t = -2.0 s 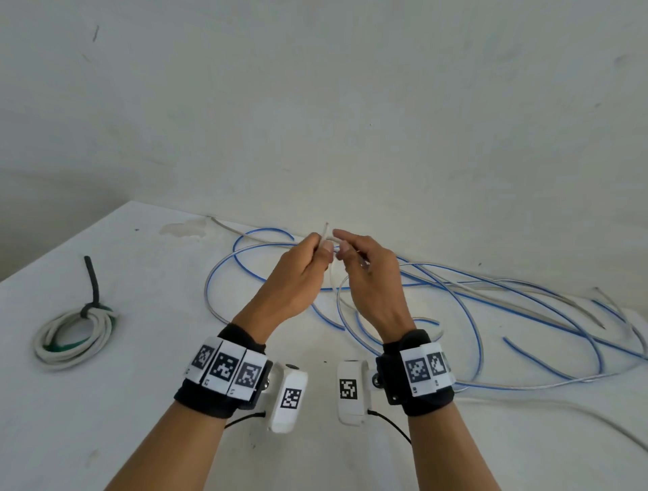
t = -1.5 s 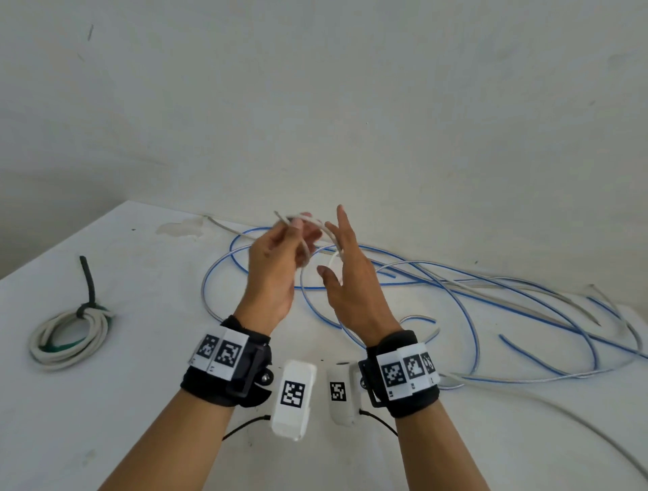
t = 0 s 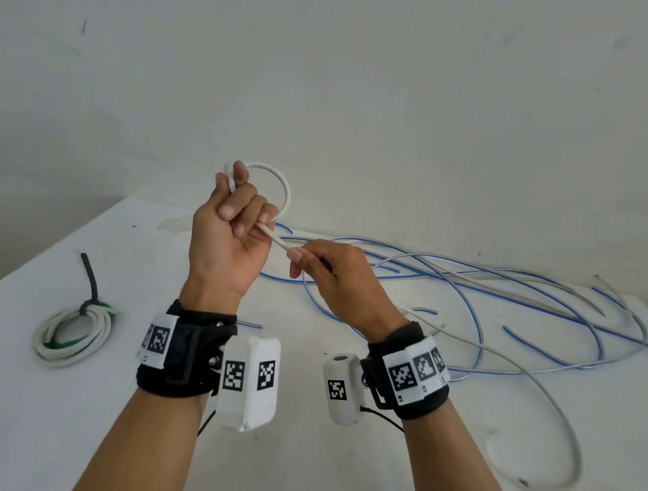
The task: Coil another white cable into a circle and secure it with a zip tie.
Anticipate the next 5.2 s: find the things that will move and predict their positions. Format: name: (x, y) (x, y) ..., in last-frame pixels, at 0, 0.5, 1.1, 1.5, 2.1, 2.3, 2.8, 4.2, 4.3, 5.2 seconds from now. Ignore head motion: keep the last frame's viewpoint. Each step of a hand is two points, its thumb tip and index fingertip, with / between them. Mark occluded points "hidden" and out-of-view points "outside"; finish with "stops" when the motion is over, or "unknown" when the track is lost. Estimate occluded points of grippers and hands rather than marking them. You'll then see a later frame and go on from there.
white cable: (270, 202) (360, 250) (298, 225) (260, 207) (344, 220) (341, 218) (277, 215) (319, 215) (319, 211) (324, 266)
left hand: (230, 172)/(248, 168) (350, 230)/(336, 268) (285, 208)/(313, 217) (233, 189)/(226, 191) (339, 214)/(345, 249) (339, 217)/(341, 241) (270, 191)/(288, 200) (329, 209)/(331, 236) (323, 208)/(329, 236) (305, 216)/(314, 221)
right hand: (296, 249)/(298, 277) (366, 238)/(385, 259) (313, 243)/(292, 219) (315, 244)/(323, 261) (358, 223)/(344, 243) (356, 223)/(339, 234) (292, 241)/(278, 229) (335, 230)/(314, 241) (327, 231)/(317, 214) (337, 221)/(333, 222)

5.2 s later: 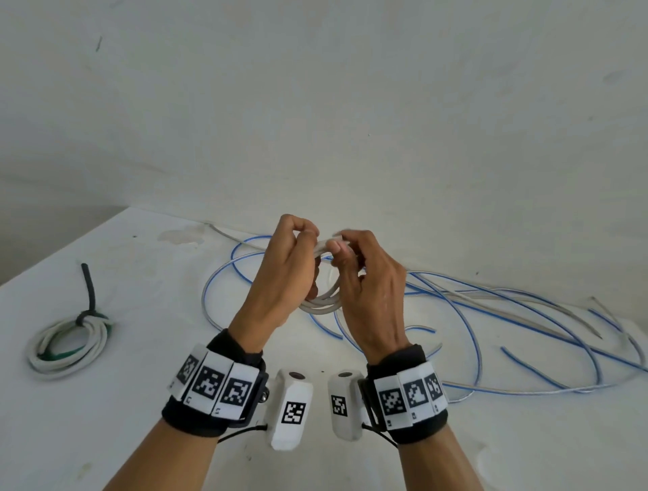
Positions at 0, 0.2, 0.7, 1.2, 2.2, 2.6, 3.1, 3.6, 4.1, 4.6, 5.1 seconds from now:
white cable: (324, 283) (318, 285) (324, 276) (315, 280) (406, 320) (503, 418) (467, 392) (349, 299) (319, 283) (307, 287) (306, 280)
black zip tie: hidden hidden hidden hidden outside outside outside (370, 288) (328, 261) (308, 266) (316, 266)
left hand: (306, 233)/(315, 238) (304, 230)/(310, 232) (310, 206)/(315, 240) (300, 213)/(305, 240) (403, 279)/(391, 292) (507, 368)/(488, 380) (458, 339)/(441, 355) (321, 263)/(329, 273) (291, 241)/(299, 245) (290, 236)/(308, 244) (293, 239)/(299, 248)
right hand: (339, 239)/(334, 240) (332, 242)/(326, 253) (340, 234)/(327, 263) (320, 255)/(314, 236) (422, 297)/(417, 293) (586, 474)/(640, 478) (562, 428)/(578, 449) (377, 258)/(378, 266) (339, 260)/(344, 262) (323, 286)/(327, 283) (331, 266)/(329, 272)

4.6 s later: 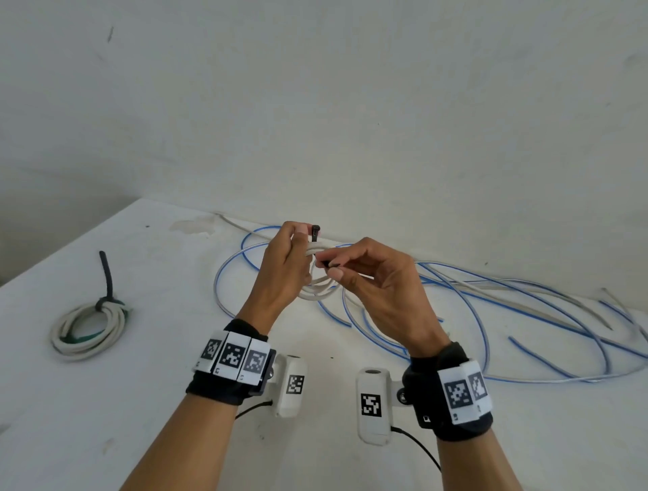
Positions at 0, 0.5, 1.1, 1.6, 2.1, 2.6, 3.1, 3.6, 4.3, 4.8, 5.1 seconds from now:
white cable: (318, 275) (317, 268) (335, 275) (345, 272) (353, 284) (381, 321) (373, 300) (370, 306) (374, 309) (374, 310) (372, 314)
black zip tie: (321, 253) (329, 253) (345, 261) (351, 265) (364, 271) (398, 277) (391, 245) (388, 247) (403, 236) (408, 237) (404, 243)
left hand: (302, 225)/(319, 233) (304, 228)/(310, 236) (332, 233)/(333, 244) (339, 240)/(339, 251) (351, 249)/(350, 261) (385, 273)/(381, 290) (369, 250)/(375, 269) (362, 248)/(376, 260) (382, 260)/(390, 277) (385, 264)/(385, 275) (385, 271)/(380, 286)
right hand: (334, 273)/(338, 270) (342, 254)/(341, 260) (354, 251)/(347, 268) (361, 251)/(353, 254) (369, 248)/(358, 248) (404, 245)/(401, 247) (388, 236)/(369, 249) (383, 237)/(367, 249) (400, 233)/(383, 242) (407, 234)/(389, 241) (406, 238)/(387, 249)

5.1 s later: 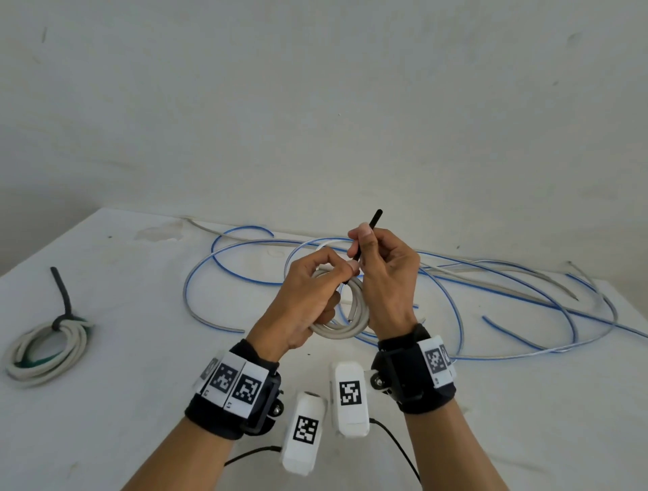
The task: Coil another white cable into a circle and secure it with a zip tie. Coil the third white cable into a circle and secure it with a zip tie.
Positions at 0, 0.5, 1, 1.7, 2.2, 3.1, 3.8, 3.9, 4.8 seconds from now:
white cable: (341, 307) (325, 296) (335, 273) (125, 307) (57, 351) (58, 337) stops
black zip tie: (368, 233) (357, 229) (358, 221) (144, 248) (77, 296) (83, 286) stops
white cable: hidden hidden hidden (304, 269) (304, 269) (308, 256) (353, 209) (372, 201) (383, 133)
left hand: (351, 263)/(347, 278) (333, 255)/(330, 269) (336, 249)/(319, 230) (101, 298)/(109, 297) (25, 386)/(17, 350) (301, 281)/(300, 278) (318, 235)/(316, 232) (328, 223)/(322, 224) (296, 112)/(321, 144)
right hand: (369, 228)/(352, 240) (355, 227)/(338, 232) (349, 220)/(349, 222) (135, 307)/(162, 282) (56, 376)/(92, 337) (312, 314)/(328, 299) (346, 296)/(351, 292) (350, 277)/(365, 264) (391, 251)/(394, 250)

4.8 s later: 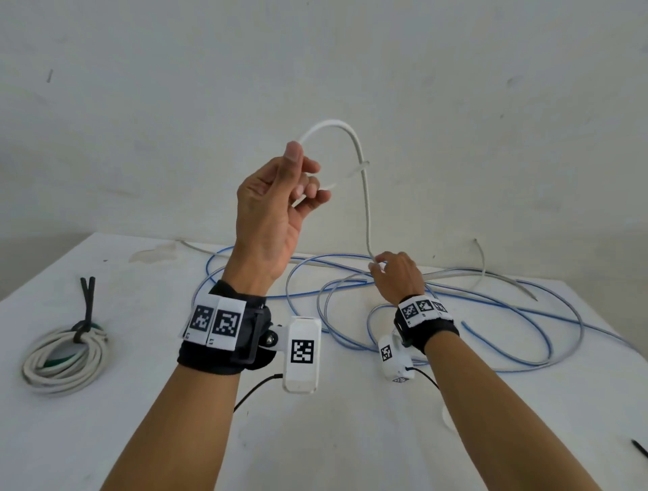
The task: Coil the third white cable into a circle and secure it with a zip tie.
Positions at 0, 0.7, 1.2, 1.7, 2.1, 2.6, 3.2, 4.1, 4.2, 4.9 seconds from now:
white cable: (361, 162) (364, 212) (365, 226) (331, 199) (350, 194) (346, 220) (322, 274) (270, 259) (251, 252) (334, 254)
left hand: (290, 151)/(312, 176) (324, 227)/(329, 230) (291, 215)/(308, 225) (268, 218)/(288, 222) (287, 232)/(271, 212) (307, 228)/(296, 260) (295, 250)/(266, 271) (240, 219)/(239, 227) (222, 213)/(217, 218) (312, 257)/(309, 273)
right hand: (374, 263)/(376, 262) (390, 204)/(391, 198) (403, 250)/(400, 252) (355, 238)/(349, 239) (324, 263)/(325, 268) (345, 256)/(344, 241) (326, 270)/(344, 272) (282, 278)/(284, 296) (296, 284)/(306, 307) (350, 246)/(336, 256)

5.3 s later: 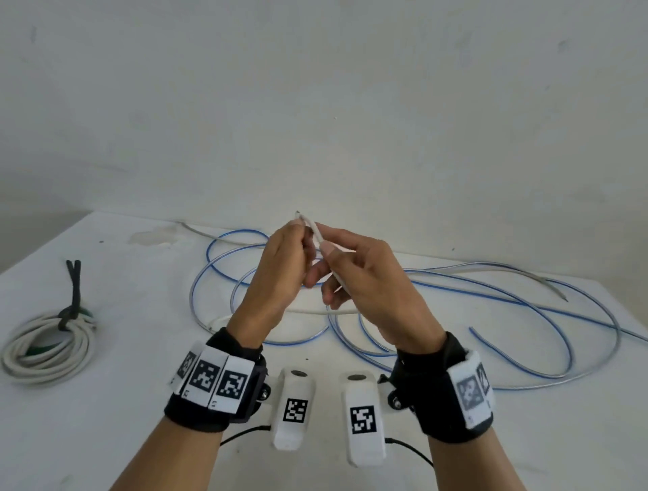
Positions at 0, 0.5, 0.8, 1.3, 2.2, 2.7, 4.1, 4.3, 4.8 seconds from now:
white cable: (316, 236) (270, 232) (260, 218) (329, 238) (232, 219) (264, 223) (308, 267) (313, 271) (316, 268)
left hand: (296, 220)/(306, 250) (228, 187)/(234, 205) (210, 174)/(205, 204) (320, 226)/(303, 271) (207, 165)/(214, 185) (227, 170)/(232, 218) (303, 187)/(274, 245) (314, 210)/(280, 248) (309, 216)/(307, 233)
right hand: (325, 246)/(303, 234) (288, 270)/(299, 297) (324, 254)/(360, 284) (351, 219)/(350, 245) (282, 268)/(267, 272) (357, 232)/(338, 250) (329, 236)/(321, 227) (328, 233)/(320, 220) (332, 227)/(334, 223)

